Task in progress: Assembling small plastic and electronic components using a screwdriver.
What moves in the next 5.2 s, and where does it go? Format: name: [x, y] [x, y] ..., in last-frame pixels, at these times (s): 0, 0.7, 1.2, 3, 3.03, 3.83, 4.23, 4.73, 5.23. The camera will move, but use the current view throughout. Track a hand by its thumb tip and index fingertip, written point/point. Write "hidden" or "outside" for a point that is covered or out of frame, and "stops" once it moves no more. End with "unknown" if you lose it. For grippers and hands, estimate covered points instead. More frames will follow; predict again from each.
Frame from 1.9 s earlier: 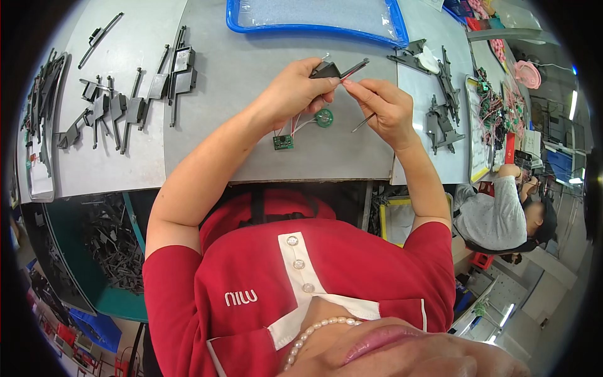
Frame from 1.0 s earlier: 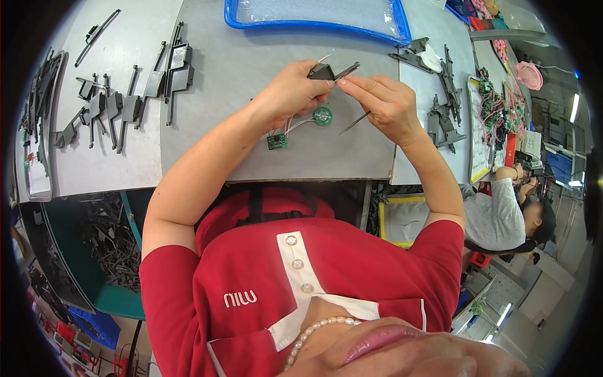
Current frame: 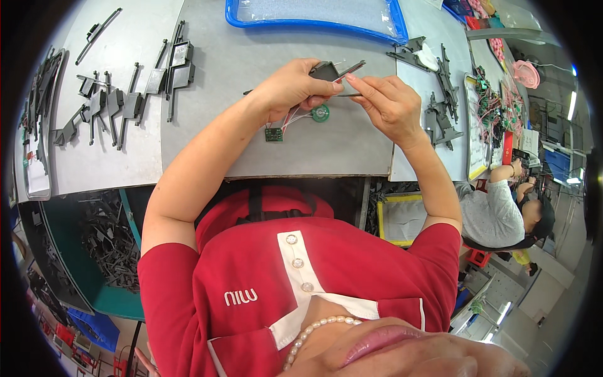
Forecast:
dark gray plastic bar with central tab: [324, 73] [323, 68] [321, 68] [317, 58] [316, 59] [320, 63] [323, 36] [353, 25] [365, 20]
blue-handled screwdriver: [358, 95] [361, 85] [359, 79] [362, 77] [359, 79] [346, 78] [369, 77] [381, 64] [394, 74]
wire harness with green circuit boards: [292, 121] [291, 119] [291, 119] [296, 113] [295, 113] [292, 115] [312, 99] [346, 91] [334, 87]
left hand: [343, 85]/[335, 86] [336, 79]/[331, 83] [334, 78]/[329, 81] [330, 66]/[331, 62] [330, 67]/[331, 63] [334, 70]/[333, 64] [311, 21]/[337, 25] [345, 52]/[342, 27] [354, 64]/[360, 52]
right hand: [358, 97]/[350, 77] [369, 91]/[358, 74] [380, 90]/[362, 70] [368, 77]/[362, 57] [364, 80]/[357, 60] [357, 90]/[347, 73] [356, 80]/[357, 67] [359, 68]/[362, 59] [366, 66]/[360, 61]

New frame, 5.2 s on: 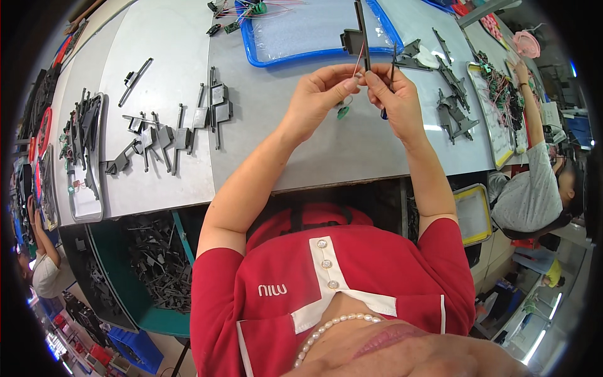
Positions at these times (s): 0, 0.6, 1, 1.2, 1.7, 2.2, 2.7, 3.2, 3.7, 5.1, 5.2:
dark gray plastic bar with central tab: [355, 41] [350, 59] [348, 58] [351, 56] [346, 60] [345, 67] [326, 98] [318, 83] [313, 80] [348, 88] [339, 81]
blue-handled screwdriver: [391, 80] [402, 82] [400, 79] [400, 78] [395, 84] [397, 85] [374, 93] [384, 80] [367, 79] [399, 83] [380, 90]
wire harness with green circuit boards: [346, 104] [336, 103] [335, 104] [332, 100] [336, 100] [333, 102] [330, 110] [315, 110] [318, 108] [357, 115] [344, 116]
left hand: [355, 80]/[359, 69] [339, 76]/[337, 73] [336, 78]/[336, 71] [330, 76]/[330, 68] [333, 78]/[335, 73] [337, 80]/[326, 59] [326, 99]/[327, 89] [317, 81]/[317, 75] [312, 80]/[314, 74] [353, 89]/[360, 71] [349, 85]/[356, 66]
right hand: [367, 80]/[362, 77] [380, 82]/[372, 80] [380, 76]/[369, 76] [380, 75]/[369, 77] [376, 80]/[365, 79] [379, 81]/[368, 83] [359, 99]/[351, 99] [370, 85]/[371, 77] [361, 87]/[366, 85] [349, 90]/[354, 82] [333, 103]/[337, 94]

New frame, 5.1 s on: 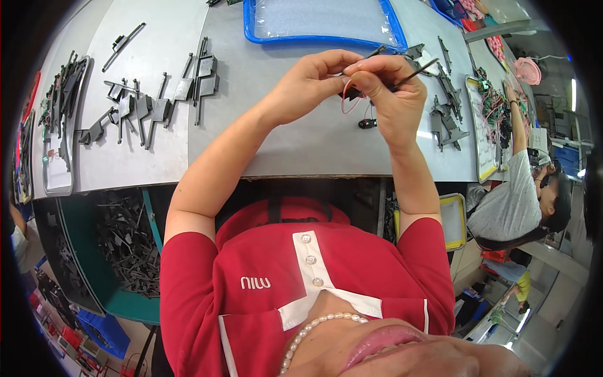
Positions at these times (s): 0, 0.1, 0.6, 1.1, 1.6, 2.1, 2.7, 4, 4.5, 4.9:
dark gray plastic bar with central tab: [349, 77] [341, 68] [346, 90] [333, 99] [329, 87] [324, 88] [324, 91] [322, 90] [320, 91] [326, 95]
blue-handled screwdriver: [407, 79] [385, 83] [422, 79] [400, 83] [404, 96] [401, 100] [401, 93] [373, 91] [363, 99] [391, 97]
wire harness with green circuit boards: [354, 106] [341, 105] [326, 133] [341, 123] [344, 115] [342, 113] [342, 114] [345, 113] stops
left hand: [354, 78]/[364, 62] [351, 74]/[361, 56] [353, 87]/[370, 75] [351, 83]/[354, 81] [348, 84]/[351, 76] [349, 85]/[349, 79] [352, 91]/[349, 90] [346, 89]/[346, 82] [347, 95]/[349, 88] [350, 98]/[350, 89]
right hand: [353, 78]/[358, 70] [333, 88]/[339, 80] [371, 67]/[380, 59] [359, 72]/[365, 68] [367, 78]/[371, 70] [364, 83]/[369, 78] [366, 85]/[364, 78] [371, 96]/[356, 85] [365, 104]/[356, 81] [362, 96]/[357, 83]

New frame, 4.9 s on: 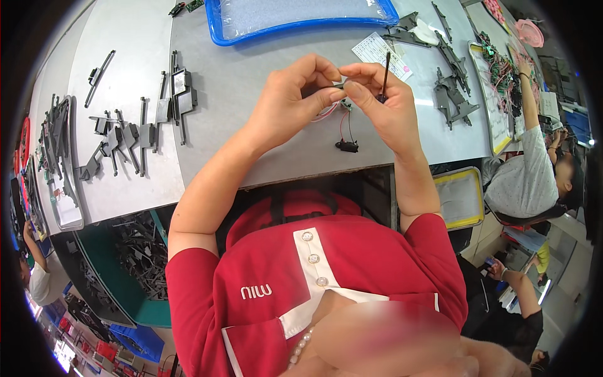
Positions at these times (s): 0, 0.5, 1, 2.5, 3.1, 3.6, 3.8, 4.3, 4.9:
dark gray plastic bar with central tab: [310, 90] [328, 94] [328, 95] [331, 103] [332, 105] stops
blue-handled screwdriver: [384, 83] [402, 83] [381, 122] [365, 122] [364, 117] [364, 93] [357, 90] [365, 87] [359, 97]
wire harness with green circuit boards: [337, 108] [334, 123] [329, 138] [330, 145] stops
left hand: [337, 90]/[337, 78] [326, 92]/[326, 89] [326, 91]/[325, 87] [325, 96]/[326, 91] [325, 98]/[326, 94] [326, 100]/[327, 96] [326, 100]/[325, 98] [326, 99]/[327, 94] [326, 103]/[328, 103]
right hand: [350, 87]/[343, 71] [372, 74]/[368, 68] [352, 97]/[347, 89] [349, 103]/[342, 94] [360, 99]/[348, 90] [352, 96]/[347, 89] [346, 99]/[343, 92] [352, 100]/[348, 93] [347, 102]/[343, 93]

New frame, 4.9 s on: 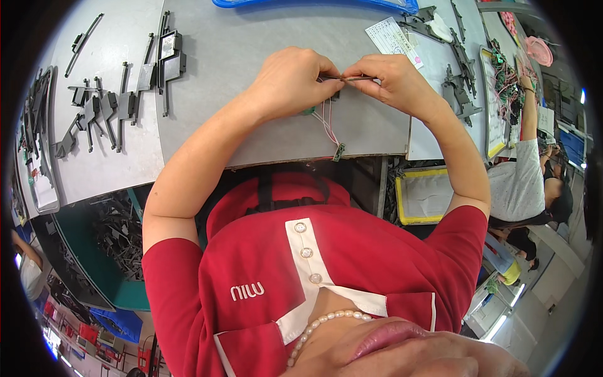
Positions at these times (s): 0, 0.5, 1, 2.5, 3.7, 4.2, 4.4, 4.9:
dark gray plastic bar with central tab: [334, 87] [334, 87] [334, 88] [349, 17] [369, 23] [363, 79] [362, 81] [327, 42]
blue-handled screwdriver: [367, 79] [365, 84] [362, 85] [413, 52] [437, 75] [451, 111] [435, 102] [456, 115]
wire harness with green circuit boards: [329, 128] [329, 128] [329, 128] [348, 66] [331, 80] [359, 144] [332, 149] [321, 109]
left hand: [331, 80]/[332, 81] [330, 78]/[334, 75] [330, 78]/[334, 75] [339, 38]/[346, 35] [353, 52]/[357, 51] [384, 88]/[394, 71] [370, 77]/[383, 73] [339, 40]/[345, 45]
right hand: [354, 83]/[350, 73] [380, 89]/[357, 74] [376, 89]/[357, 77] [392, 42]/[378, 47] [424, 56]/[393, 64] [427, 97]/[401, 106] [415, 92]/[388, 101] [447, 112]/[452, 109]

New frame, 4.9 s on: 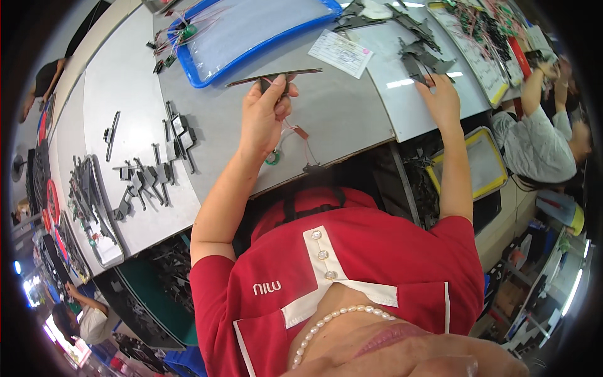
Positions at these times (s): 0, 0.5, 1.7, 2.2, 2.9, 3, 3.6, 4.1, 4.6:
dark gray plastic bar with central tab: [274, 82] [271, 87] [280, 100] [274, 103] [282, 105] [283, 105] [271, 102] [266, 118] [263, 105]
blue-handled screwdriver: [431, 79] [359, 85] [379, 89] [362, 89] [367, 77] [355, 79] [301, 151] [291, 134] [292, 163]
wire harness with green circuit boards: [295, 132] [295, 131] [304, 127] [304, 127] [303, 131] [303, 135] [300, 158] [296, 153] [297, 154]
dark gray winged plastic cover: [416, 62] [302, 85] [281, 111] [276, 113] [284, 112] [284, 111] [273, 118] [272, 122] [266, 116]
left hand: [280, 77]/[290, 76] [287, 91]/[295, 86] [295, 111]/[294, 94] [289, 110]/[289, 95] [304, 110]/[302, 93] [306, 109]/[303, 94] [309, 108]/[296, 94] [303, 108]/[293, 97] [305, 110]/[300, 95]
right hand: [421, 81]/[425, 76] [343, 87]/[343, 71] [337, 96]/[343, 89] [336, 88]/[333, 81] [327, 98]/[329, 77] [309, 100]/[317, 72] [265, 122]/[256, 117] [261, 123]/[249, 107] [256, 131]/[241, 125]

